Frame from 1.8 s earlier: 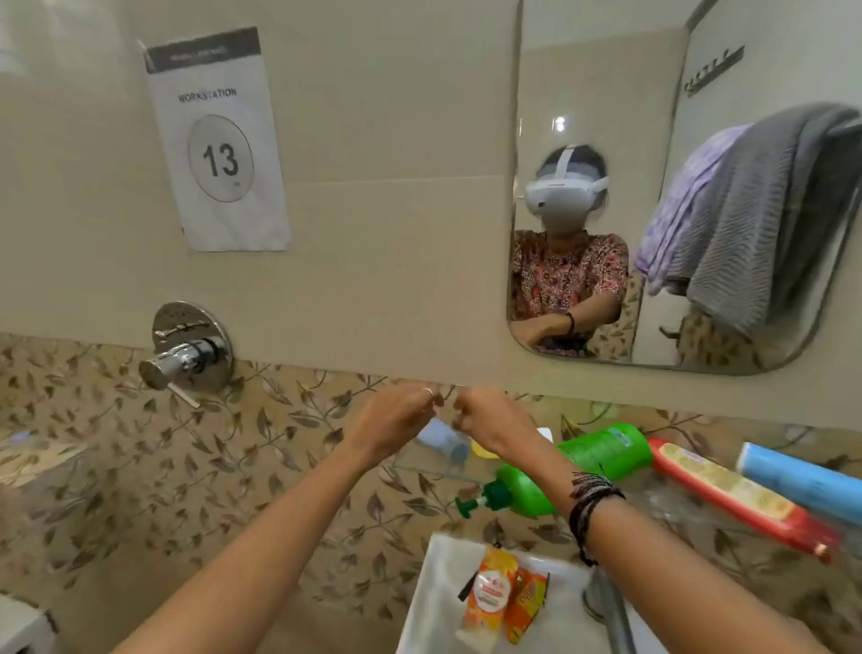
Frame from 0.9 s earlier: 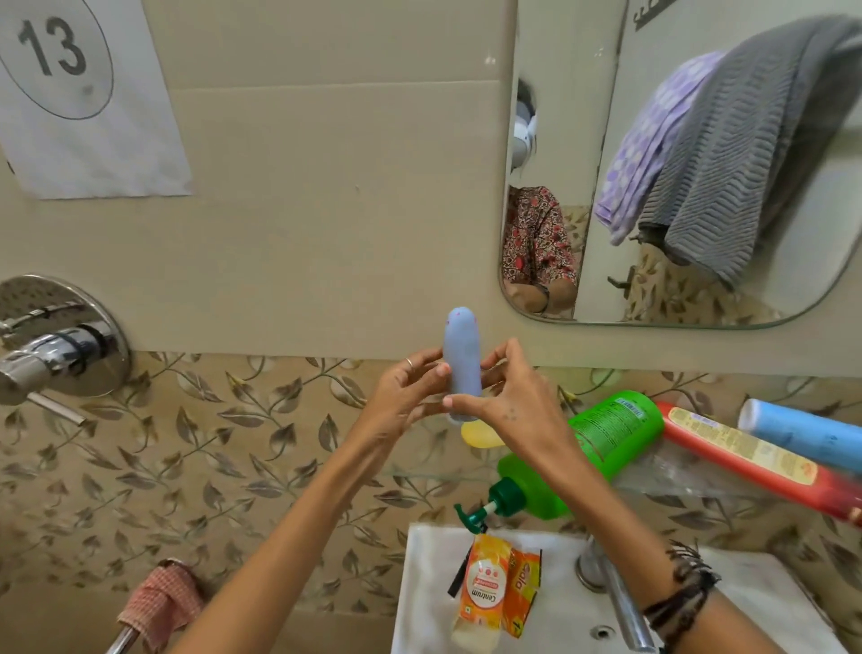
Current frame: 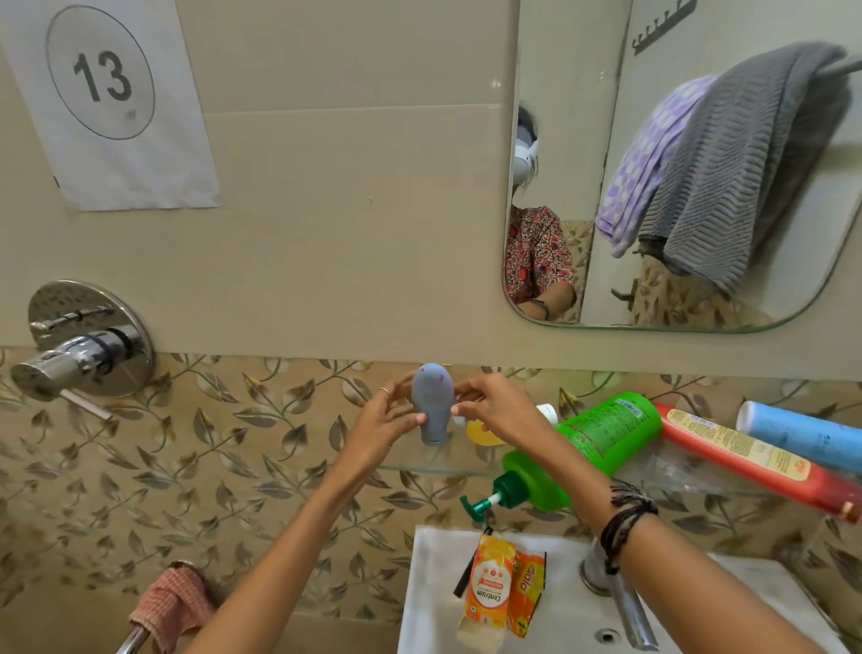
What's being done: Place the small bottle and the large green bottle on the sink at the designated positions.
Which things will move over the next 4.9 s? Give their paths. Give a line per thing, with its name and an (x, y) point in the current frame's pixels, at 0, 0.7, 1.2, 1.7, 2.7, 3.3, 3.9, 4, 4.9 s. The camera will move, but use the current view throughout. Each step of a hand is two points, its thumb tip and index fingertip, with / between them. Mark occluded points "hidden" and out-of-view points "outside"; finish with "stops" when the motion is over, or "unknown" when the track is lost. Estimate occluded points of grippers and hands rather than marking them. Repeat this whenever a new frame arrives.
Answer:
small yellow squeeze bottle: (493, 430) (494, 421) (535, 352) (505, 396) (497, 403) stops
large green Vatika pump bottle: (582, 449) (582, 449) (582, 449) (582, 449) (571, 452) (621, 391) (608, 373) (604, 370) (579, 359)
left hand: (423, 416)/(421, 377) (475, 399)/(490, 400) (514, 368)/(505, 329) (493, 404)/(491, 380) (477, 476)/(493, 463) (562, 398)/(565, 367) (598, 461)/(583, 412) (594, 461)/(576, 414) (714, 479)/(706, 414)
right hand: (454, 405)/(450, 400) (513, 414)/(493, 395) (533, 364)/(528, 335) (514, 401)/(509, 384) (562, 505)/(542, 433) (605, 419)/(609, 365) (603, 432)/(604, 387) (601, 439)/(599, 394) (733, 498)/(776, 495)

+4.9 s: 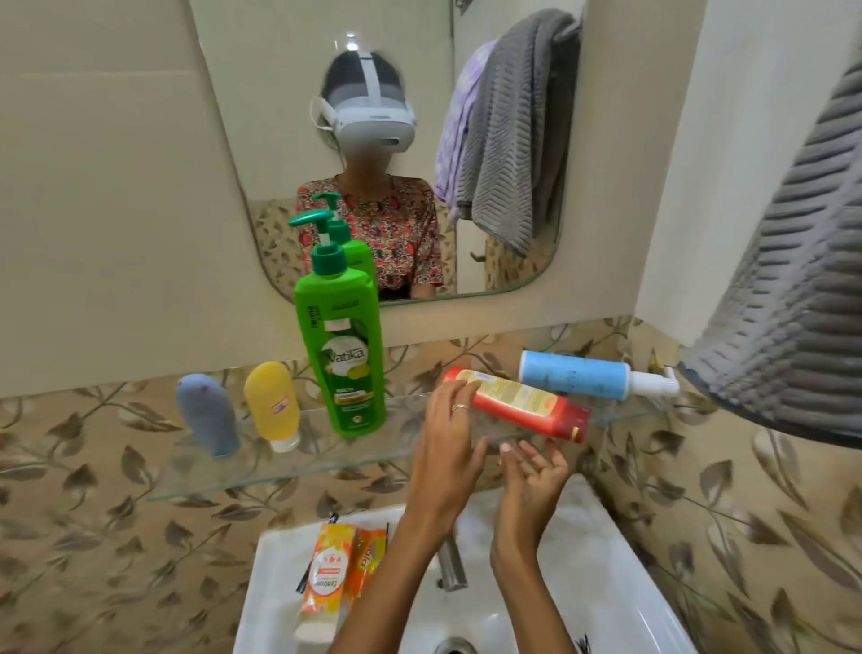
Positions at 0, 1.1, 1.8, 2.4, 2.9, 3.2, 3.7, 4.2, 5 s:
red bottle: (516, 403) (458, 355) (444, 347) (444, 347) (444, 347) (444, 347) (444, 347) (444, 347) (457, 342)
light blue bottle with white pump: (587, 376) (587, 376) (587, 376) (593, 371) (545, 348) (532, 348) (535, 345) (560, 338) (560, 338)
left hand: (482, 431)/(474, 373) (461, 367)/(454, 331) (513, 412)/(521, 395) (553, 372)/(553, 357) (545, 399)/(526, 352) (538, 399)/(520, 358) (529, 398)/(517, 371) (554, 389)/(543, 370) (449, 394)/(438, 370)
right hand: (502, 443)/(537, 431) (437, 394)/(460, 350) (522, 399)/(559, 380) (569, 384)/(589, 381) (527, 388)/(551, 347) (515, 392)/(537, 351) (523, 400)/(548, 364) (548, 394)/(572, 368) (458, 398)/(472, 371)

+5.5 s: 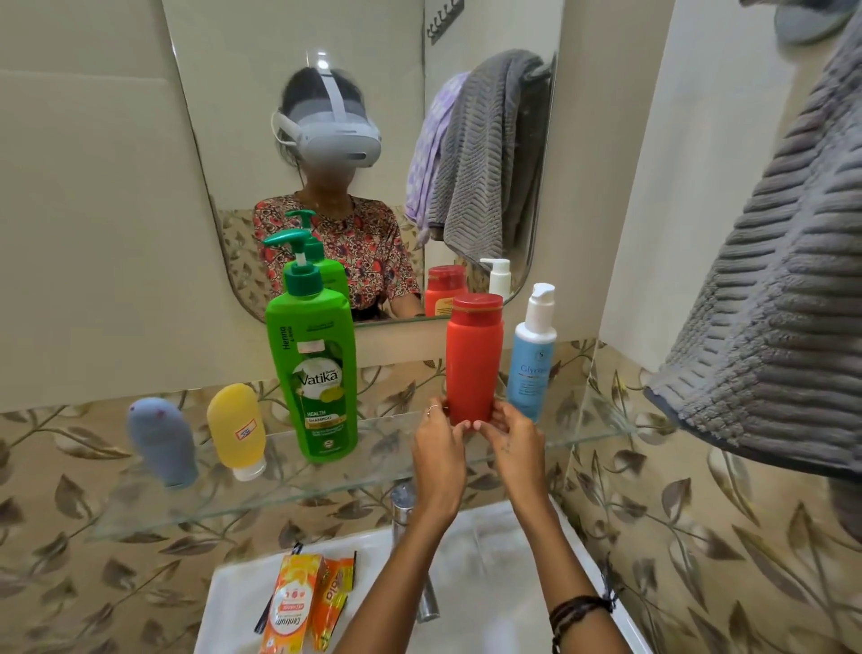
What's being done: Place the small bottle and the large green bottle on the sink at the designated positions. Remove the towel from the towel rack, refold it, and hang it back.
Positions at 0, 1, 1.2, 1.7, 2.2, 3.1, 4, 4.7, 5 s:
small lavender-blue squeeze bottle: (163, 440) (163, 440) (163, 440) (163, 440) (163, 440) (163, 440) (256, 418) (251, 426) (251, 426)
small yellow squeeze bottle: (237, 430) (237, 430) (237, 430) (237, 430) (238, 426) (318, 413) stops
large green Vatika pump bottle: (314, 367) (366, 358) (389, 354) (393, 360) stops
left hand: (466, 417)/(454, 400) (360, 432)/(341, 407) (383, 425)/(359, 399) (372, 447)/(360, 429) (242, 455)/(224, 437) (245, 470)/(236, 457) (254, 446)/(247, 434) (372, 465)/(376, 457) (629, 426)/(624, 374)
right hand: (475, 422)/(480, 399) (374, 433)/(388, 401) (395, 428)/(405, 400) (387, 442)/(409, 414) (265, 439)/(260, 415) (260, 462)/(268, 438) (270, 444)/(275, 423) (382, 460)/(370, 446) (654, 414)/(685, 354)

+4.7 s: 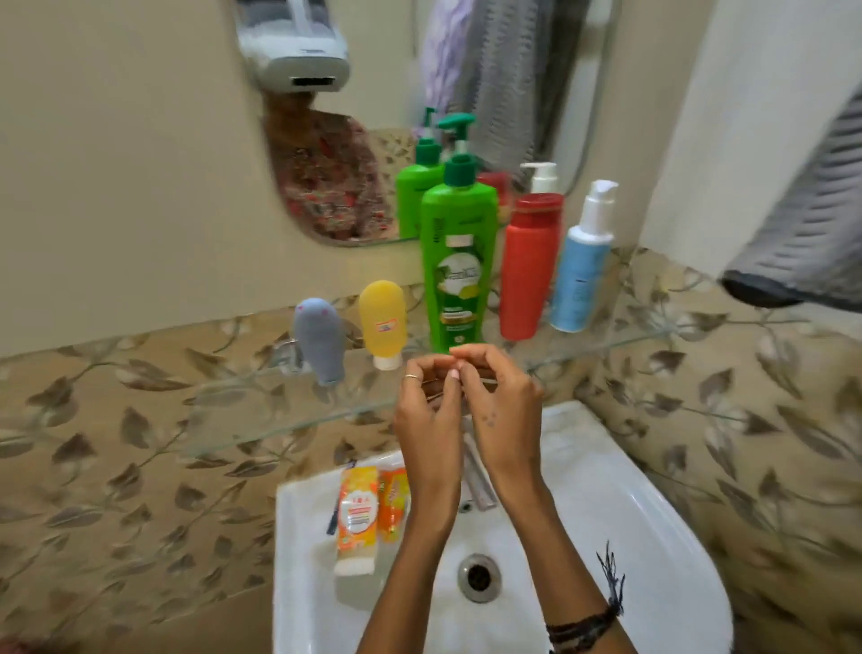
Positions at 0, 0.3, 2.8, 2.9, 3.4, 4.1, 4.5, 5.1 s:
gray ribbed towel: (808, 222) (808, 222) outside outside outside outside outside outside
left hand: (452, 369)/(456, 361) (756, 291)/(753, 241) unknown
right hand: (462, 363)/(449, 351) (782, 279)/(824, 213) unknown

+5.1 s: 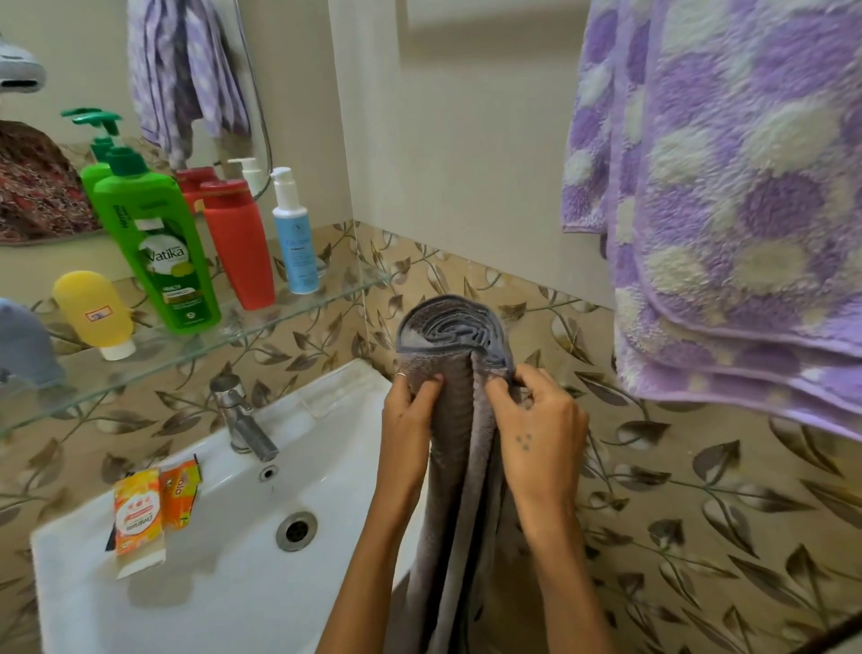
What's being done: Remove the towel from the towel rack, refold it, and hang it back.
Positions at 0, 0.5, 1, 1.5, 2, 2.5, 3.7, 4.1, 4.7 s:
gray ribbed towel: (455, 458) (486, 491) (510, 520) (486, 485) (480, 344) outside (472, 69) (437, 70) (468, 65)
left hand: (438, 372)/(447, 374) (454, 415)/(475, 400) (429, 473)/(424, 480) (398, 400)/(411, 388) (425, 267)/(386, 199) outside outside outside outside
right hand: (495, 374)/(489, 391) (548, 389)/(539, 397) (597, 403)/(583, 401) (631, 411)/(606, 412) (572, 284)/(607, 222) outside outside outside outside

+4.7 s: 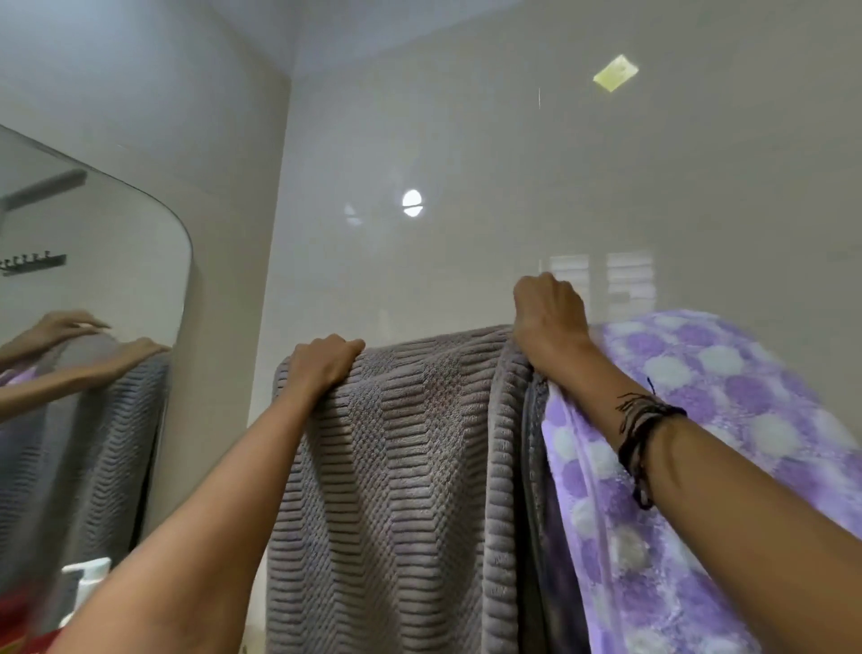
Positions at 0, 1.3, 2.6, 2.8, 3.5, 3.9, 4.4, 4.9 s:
gray ribbed towel: (404, 485) (368, 501) (416, 488) (408, 487) (415, 519) (368, 507) (398, 501) (381, 523)
left hand: (352, 339)/(347, 354) (299, 314)/(309, 325) (383, 359)/(366, 372) (386, 338)/(368, 362) (304, 387)/(286, 403) (286, 334)/(284, 346) (359, 341)/(356, 370) (360, 344)/(351, 349)
right hand: (542, 314)/(529, 312) (491, 350)/(504, 332) (418, 346)/(453, 369) (420, 337)/(451, 348) (438, 360)/(458, 351) (437, 396)/(458, 338) (423, 333)/(454, 363) (428, 340)/(455, 349)

